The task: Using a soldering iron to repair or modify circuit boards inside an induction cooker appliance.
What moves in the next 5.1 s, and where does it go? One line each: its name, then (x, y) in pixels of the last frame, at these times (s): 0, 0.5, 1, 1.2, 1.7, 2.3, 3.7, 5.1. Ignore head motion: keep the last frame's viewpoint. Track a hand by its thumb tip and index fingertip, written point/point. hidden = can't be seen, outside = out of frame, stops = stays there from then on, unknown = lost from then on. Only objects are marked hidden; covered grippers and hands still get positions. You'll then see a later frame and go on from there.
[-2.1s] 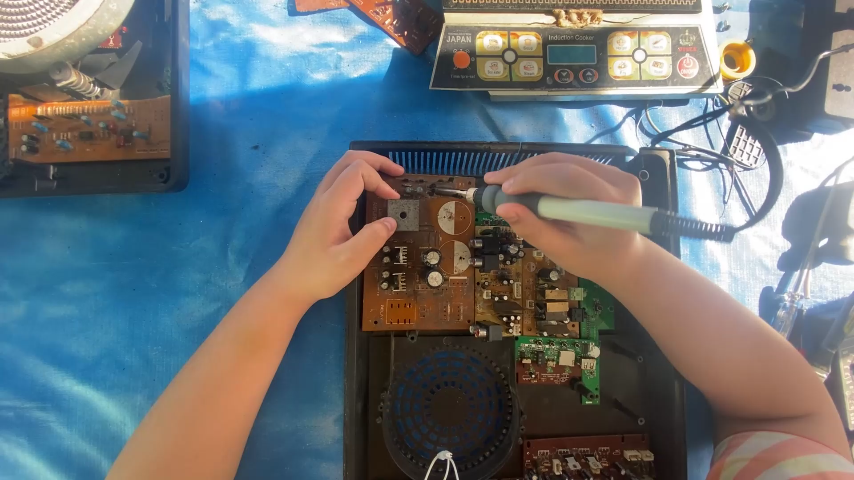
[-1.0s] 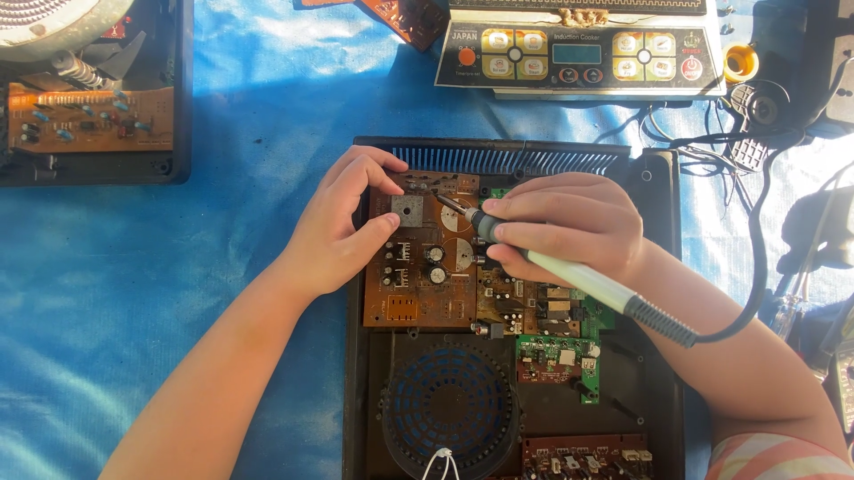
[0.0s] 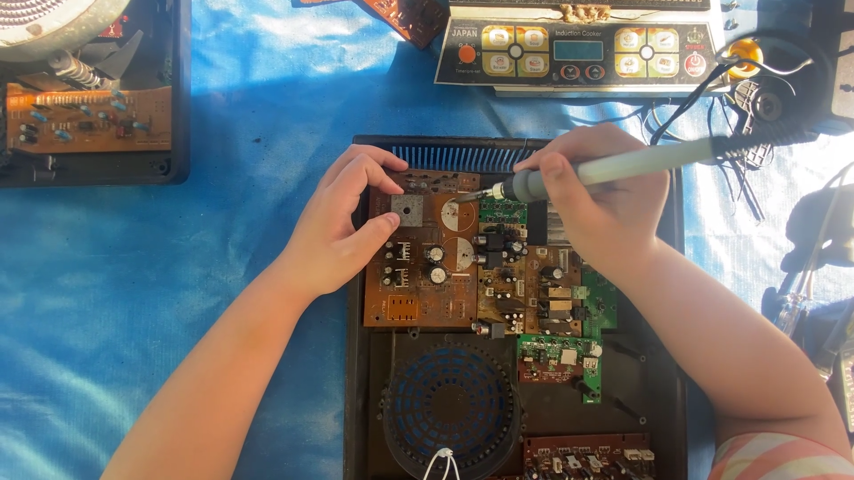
pale green and grey soldering iron: (614, 167) (575, 223) (567, 250) (565, 243) (575, 222) stops
right hand: (547, 155)/(536, 167) (497, 213)/(503, 205) (489, 238)/(494, 224) (488, 234)/(497, 224) (493, 221)/(497, 220) (492, 227)/(494, 225) (499, 219)/(500, 217) (502, 225)/(502, 217)

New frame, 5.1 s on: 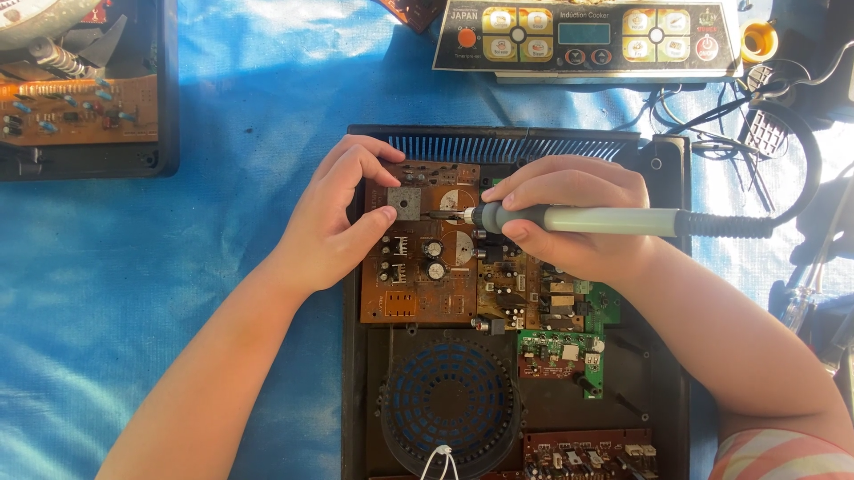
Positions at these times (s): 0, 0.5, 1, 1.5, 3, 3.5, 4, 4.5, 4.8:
pale green and grey soldering iron: (587, 220) (582, 222) (585, 226) (602, 210) (592, 227) (594, 221) (592, 225) (593, 230) (593, 222)
right hand: (506, 218)/(507, 211) (501, 219)/(501, 212) (504, 228)/(505, 225) (522, 213)/(521, 216) (510, 235)/(517, 246) (510, 225)/(516, 237) (506, 231)/(510, 240) (512, 240)/(515, 250) (511, 227)/(513, 237)

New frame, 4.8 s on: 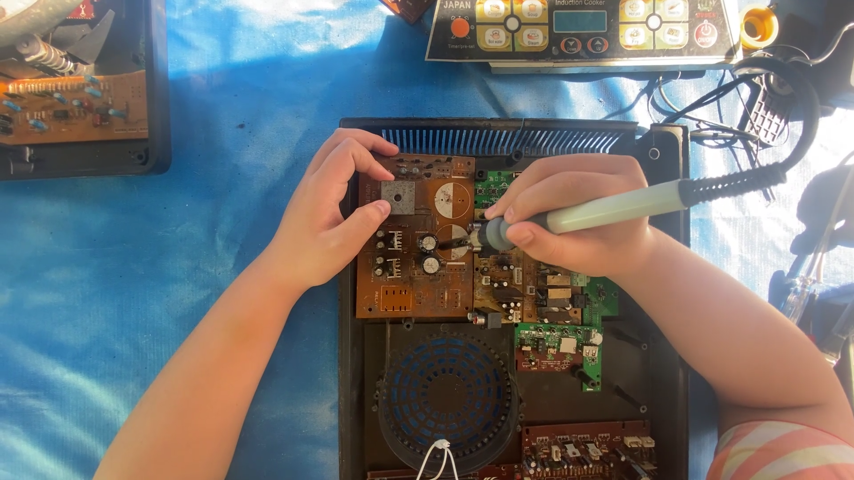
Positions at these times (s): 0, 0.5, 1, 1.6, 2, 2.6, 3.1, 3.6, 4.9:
pale green and grey soldering iron: (591, 213) (586, 232) (589, 225) (588, 220) (586, 234) (585, 236) (614, 197) (636, 171) (638, 172)
right hand: (506, 220)/(510, 229) (498, 252)/(507, 256) (504, 236)/(512, 241) (507, 226)/(515, 234) (500, 245)/(510, 252) (500, 246)/(511, 253) (544, 196)/(533, 213) (567, 182)/(561, 174) (569, 180)/(563, 171)

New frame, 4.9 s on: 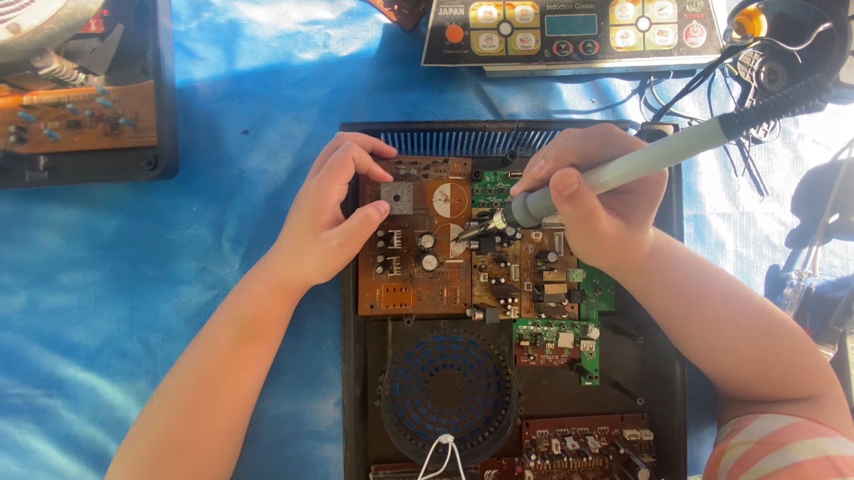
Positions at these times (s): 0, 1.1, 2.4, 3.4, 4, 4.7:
pale green and grey soldering iron: (623, 169) (720, 274) (667, 315) stops
left hand: (381, 209)/(380, 188) (358, 220)/(359, 209) (379, 218)/(379, 205) stops
right hand: (557, 179)/(552, 170) (621, 269)/(645, 256) (568, 296)/(583, 298) stops

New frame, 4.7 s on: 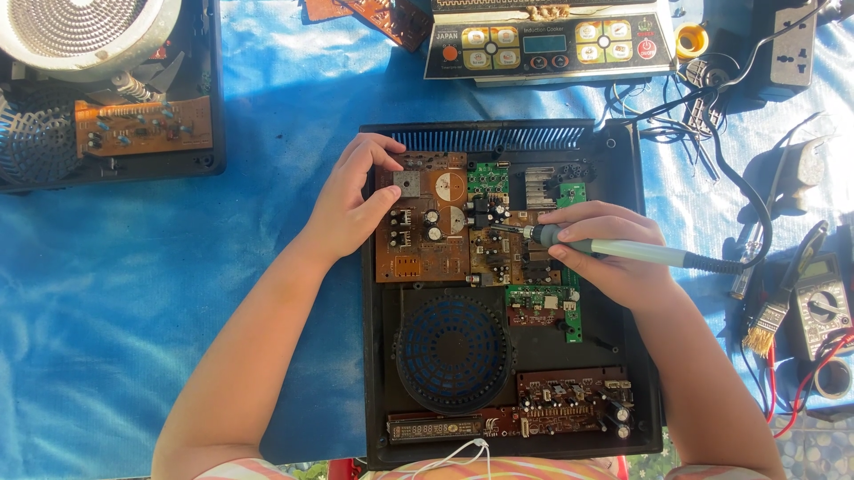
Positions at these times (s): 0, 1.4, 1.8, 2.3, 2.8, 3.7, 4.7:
pale green and grey soldering iron: (619, 248) (619, 247) (619, 247) (621, 244) (614, 258) (628, 260) (641, 251)
right hand: (549, 243)/(558, 243) (549, 241)/(557, 240) (547, 242)/(556, 239) (552, 240)/(559, 236) (548, 248)/(552, 250) (561, 242)/(570, 245) (575, 243)/(582, 244)

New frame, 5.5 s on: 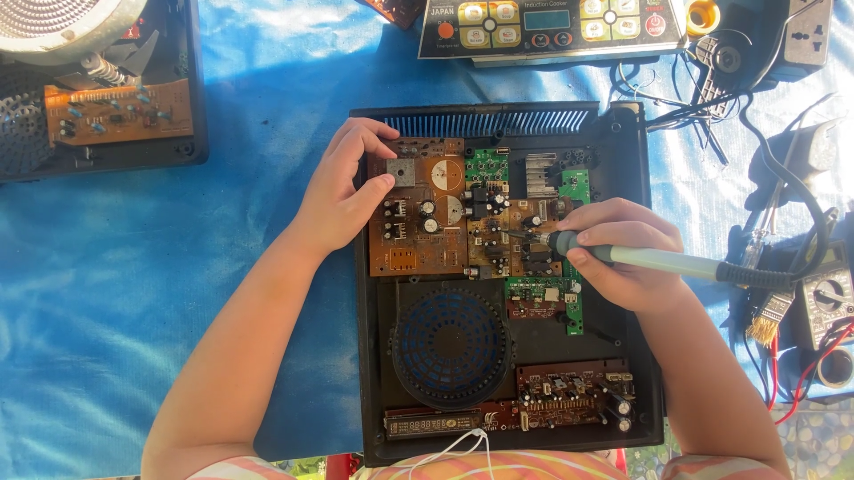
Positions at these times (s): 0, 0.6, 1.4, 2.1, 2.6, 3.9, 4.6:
pale green and grey soldering iron: (643, 257) (621, 169) (623, 173) (623, 168) (623, 168) (620, 174) (619, 175)
right hand: (572, 242)/(580, 246) (553, 192)/(556, 170) (560, 197)/(568, 167) (567, 185)/(569, 163) (565, 187)/(564, 164) (562, 192)/(567, 165) (561, 195)/(568, 166)

